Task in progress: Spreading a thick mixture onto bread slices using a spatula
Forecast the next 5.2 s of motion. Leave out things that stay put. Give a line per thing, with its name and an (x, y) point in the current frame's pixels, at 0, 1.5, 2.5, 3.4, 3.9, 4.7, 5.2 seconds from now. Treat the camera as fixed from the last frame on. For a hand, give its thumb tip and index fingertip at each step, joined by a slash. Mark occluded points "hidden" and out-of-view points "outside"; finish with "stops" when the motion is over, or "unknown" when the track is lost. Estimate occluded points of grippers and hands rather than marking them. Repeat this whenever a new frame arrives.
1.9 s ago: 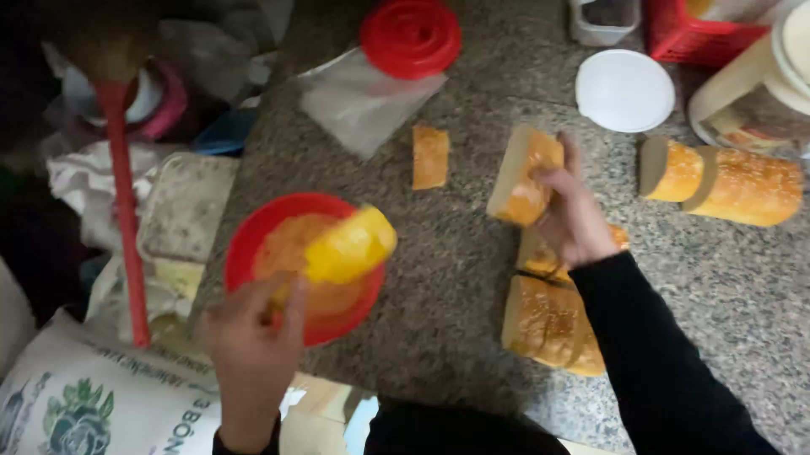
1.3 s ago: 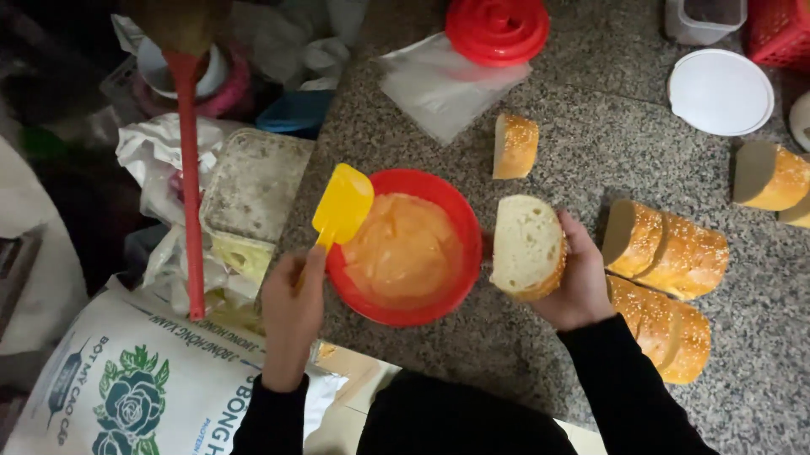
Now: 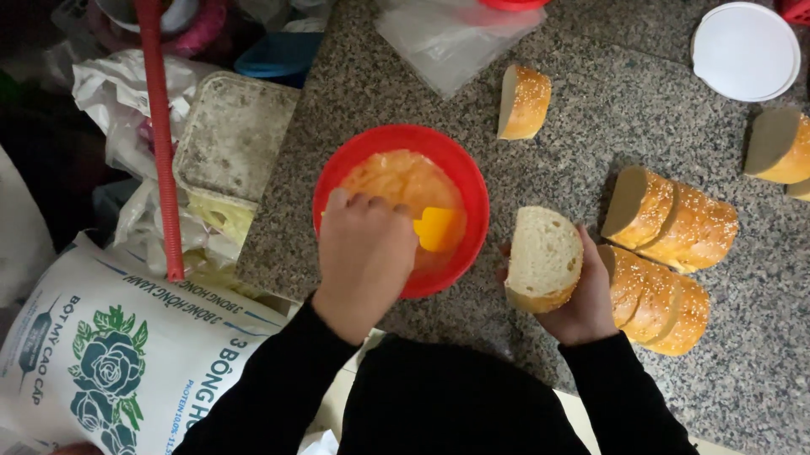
yellow spatula: (428, 229) (489, 213) (427, 228) (429, 230) (490, 212) (548, 203) (561, 271)
sesame bread slice: (544, 259) (556, 261) (549, 253) (545, 251) (540, 224) (534, 277) (535, 296)
left hand: (408, 227)/(394, 234) (449, 204)/(433, 212) (394, 223)/(396, 242) (411, 218)/(392, 236) (432, 192)/(421, 212) (523, 172)/(464, 179) (534, 256)/(497, 236)
right hand: (583, 226)/(525, 221) (605, 218)/(563, 213) (590, 224)/(532, 211) (595, 227)/(534, 217) (591, 202)/(543, 185) (549, 222)/(497, 238) (542, 234)/(506, 239)

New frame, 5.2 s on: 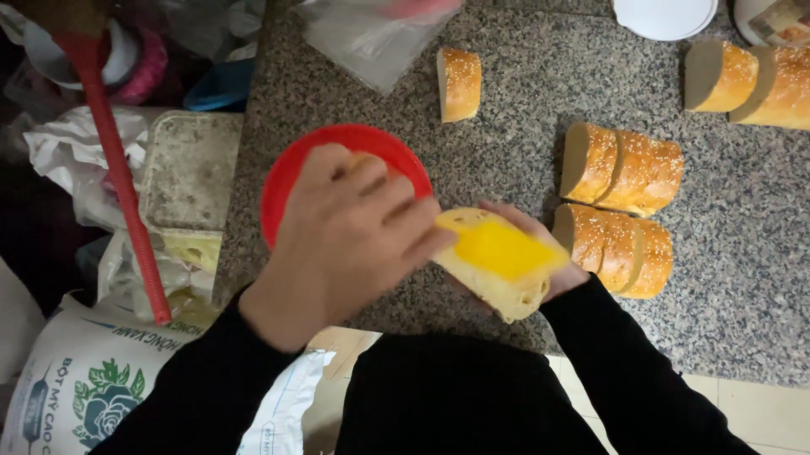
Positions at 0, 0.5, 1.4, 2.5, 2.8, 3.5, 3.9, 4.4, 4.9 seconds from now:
yellow spatula: (478, 239) (423, 210) (342, 218) (368, 227) (365, 221) (424, 207) (413, 209) (386, 189) (347, 210)
sesame bread slice: (496, 270) (513, 254) (471, 222) (488, 234) (489, 231) (482, 228) (491, 237) (500, 231) (498, 230)
left hand: (448, 230)/(416, 218) (387, 208)/(368, 204) (309, 223)/(293, 222) (344, 208)/(336, 227) (333, 216)/(322, 246) (381, 228)/(380, 209) (375, 211)/(361, 209) (348, 189)/(328, 210) (324, 213)/(298, 225)
right hand: (489, 209)/(460, 220) (518, 195)/(484, 216) (460, 253)/(497, 197) (522, 191)/(476, 198) (525, 188)/(475, 195) (518, 179)/(461, 178) (525, 182)/(481, 174) (536, 185)/(487, 180) (540, 189)/(490, 190)

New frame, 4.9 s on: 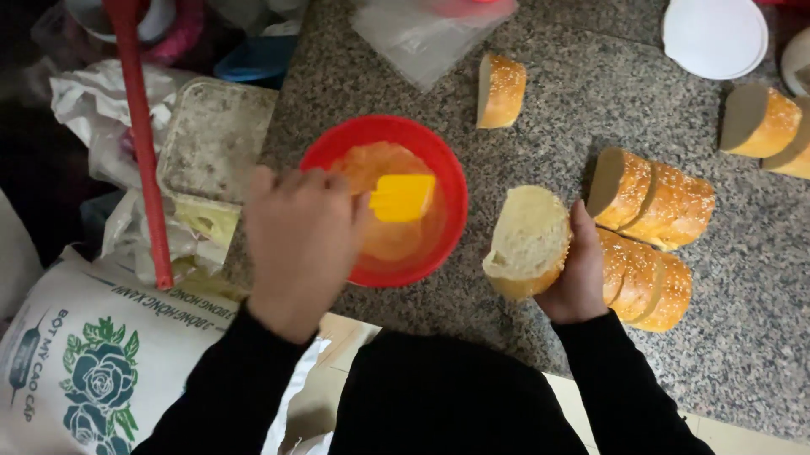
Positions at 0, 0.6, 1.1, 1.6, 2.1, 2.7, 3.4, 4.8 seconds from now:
yellow spatula: (389, 198) (413, 215) (412, 197) (464, 239) (506, 201) (472, 186) (445, 235) (510, 268)
sesame bread slice: (528, 240) (519, 239) (524, 218) (541, 210) (511, 270) (517, 266) (549, 243) (714, 275)
left hand: (365, 199)/(337, 207) (373, 208)/(378, 231) (372, 203)/(359, 199) (413, 255)/(414, 236) (480, 173)/(423, 183) (433, 173)/(408, 169) (415, 228)/(389, 229) (477, 267)/(453, 274)
right hand: (578, 206)/(525, 200) (562, 210)/(515, 203) (577, 193)/(520, 181) (585, 183)/(535, 173) (524, 198)/(474, 220) (532, 210)/(492, 233) (582, 198)/(525, 200) (763, 251)/(720, 235)

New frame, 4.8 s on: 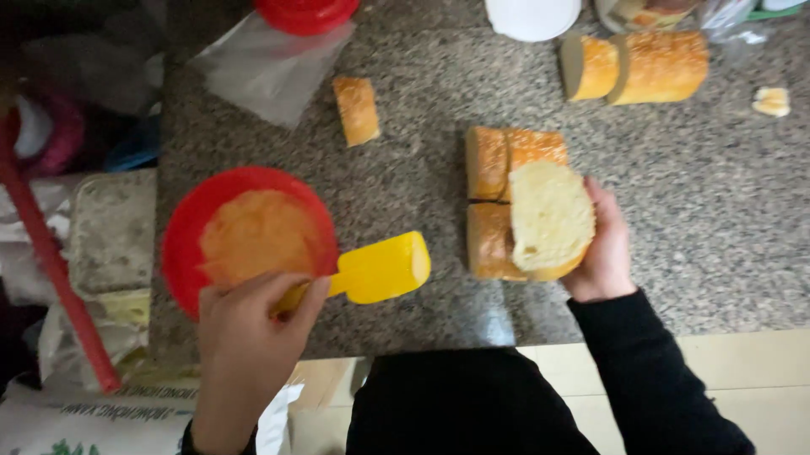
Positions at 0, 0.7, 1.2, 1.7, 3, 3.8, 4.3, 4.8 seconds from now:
yellow spatula: (361, 276) (447, 277) (454, 275) (453, 264) (275, 206) (470, 165) (477, 155) (456, 149)
sesame bread slice: (551, 220) (574, 165) stops
sesame bread slice: (590, 67) (590, 67) (590, 67) (578, 58) (394, 107) stops
sesame bread slice: (629, 70) (629, 70) (629, 70) (629, 70) (629, 70) (629, 70) (629, 70) (618, 57)
left hand: (324, 286)/(310, 299) (420, 289)/(404, 293) (426, 285)/(413, 281) (423, 271)/(409, 272) (265, 259)/(235, 238) (472, 213)/(425, 190) (484, 201)/(438, 178) (462, 197)/(422, 173)
right hand: (587, 185)/(554, 181) (585, 131)/(574, 142) (600, 111)/(596, 105) (566, 53)/(609, 30) (353, 243)/(369, 262) unknown

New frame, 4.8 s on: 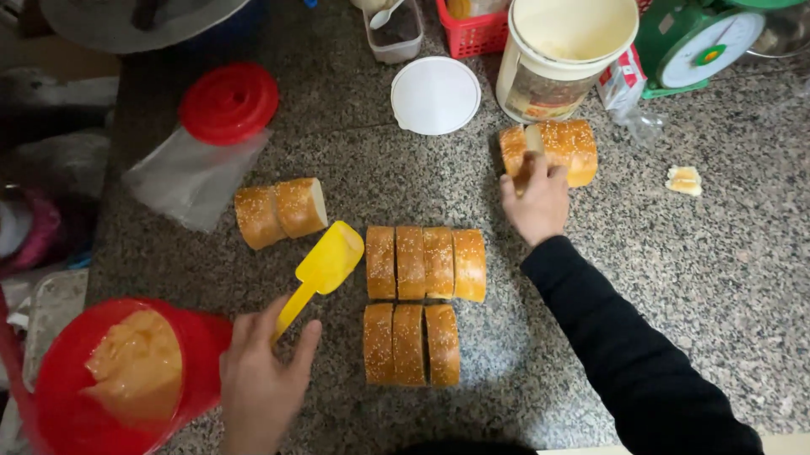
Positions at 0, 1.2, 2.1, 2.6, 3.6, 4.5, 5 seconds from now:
yellow spatula: (318, 273) (43, 396) (112, 404) (72, 411) (97, 407) (80, 430) (56, 415)
sesame bread slice: (516, 149) (300, 306) (297, 361) (271, 367) (209, 403) (232, 402) (256, 390)
left hand: (314, 327)/(286, 298) outside (75, 411)/(83, 436) (24, 429)/(36, 429) (42, 427)/(64, 407) (25, 443)/(43, 434) (9, 430)/(11, 440)
right hand: (503, 177)/(528, 160) (312, 263)/(286, 271) (301, 319)/(281, 332) (275, 327)/(262, 324) (215, 356)/(203, 333) (238, 346)/(214, 330) (267, 344)/(238, 341)

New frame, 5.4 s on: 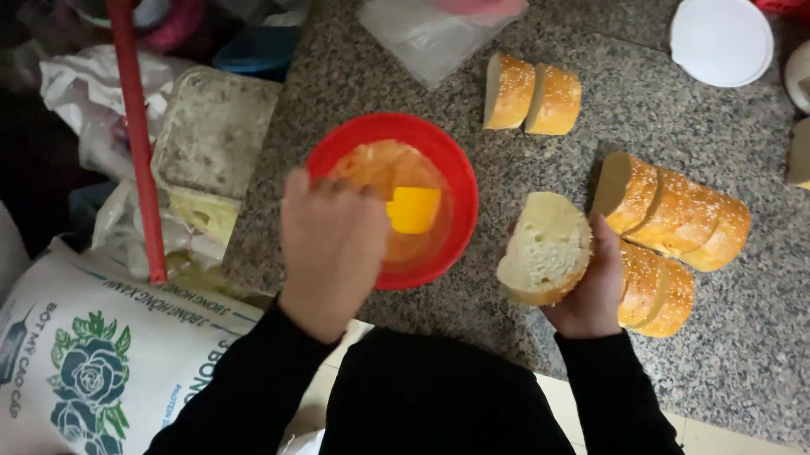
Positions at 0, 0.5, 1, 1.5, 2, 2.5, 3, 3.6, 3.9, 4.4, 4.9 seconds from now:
yellow spatula: (402, 210) (420, 216) (415, 199) (473, 234) (528, 183) (540, 253) (463, 223) (507, 235) (522, 240) (470, 223) (525, 241)
sesame bread slice: (545, 249) (546, 246) (536, 227) (551, 210) (515, 269) (519, 287) (562, 238) (570, 226) (556, 220) (582, 213) (552, 240)
left hand: (372, 204)/(365, 227) (400, 201)/(389, 232) (371, 196)/(363, 215) (418, 235)/(421, 228) (506, 142)/(436, 164) (523, 224)/(477, 216) (431, 213)/(390, 224) (436, 231)/(421, 214) (455, 237)/(466, 228) (419, 230)/(411, 211) (472, 230)/(467, 212)
right hand: (597, 220)/(535, 204) (590, 221)/(533, 206) (591, 207)/(535, 189) (597, 177)/(548, 172) (543, 206)/(502, 215) (531, 226)/(510, 213) (601, 193)/(543, 188) (605, 189)/(555, 178) (595, 191)/(547, 175) (637, 200)/(594, 171) (596, 207)/(554, 195)

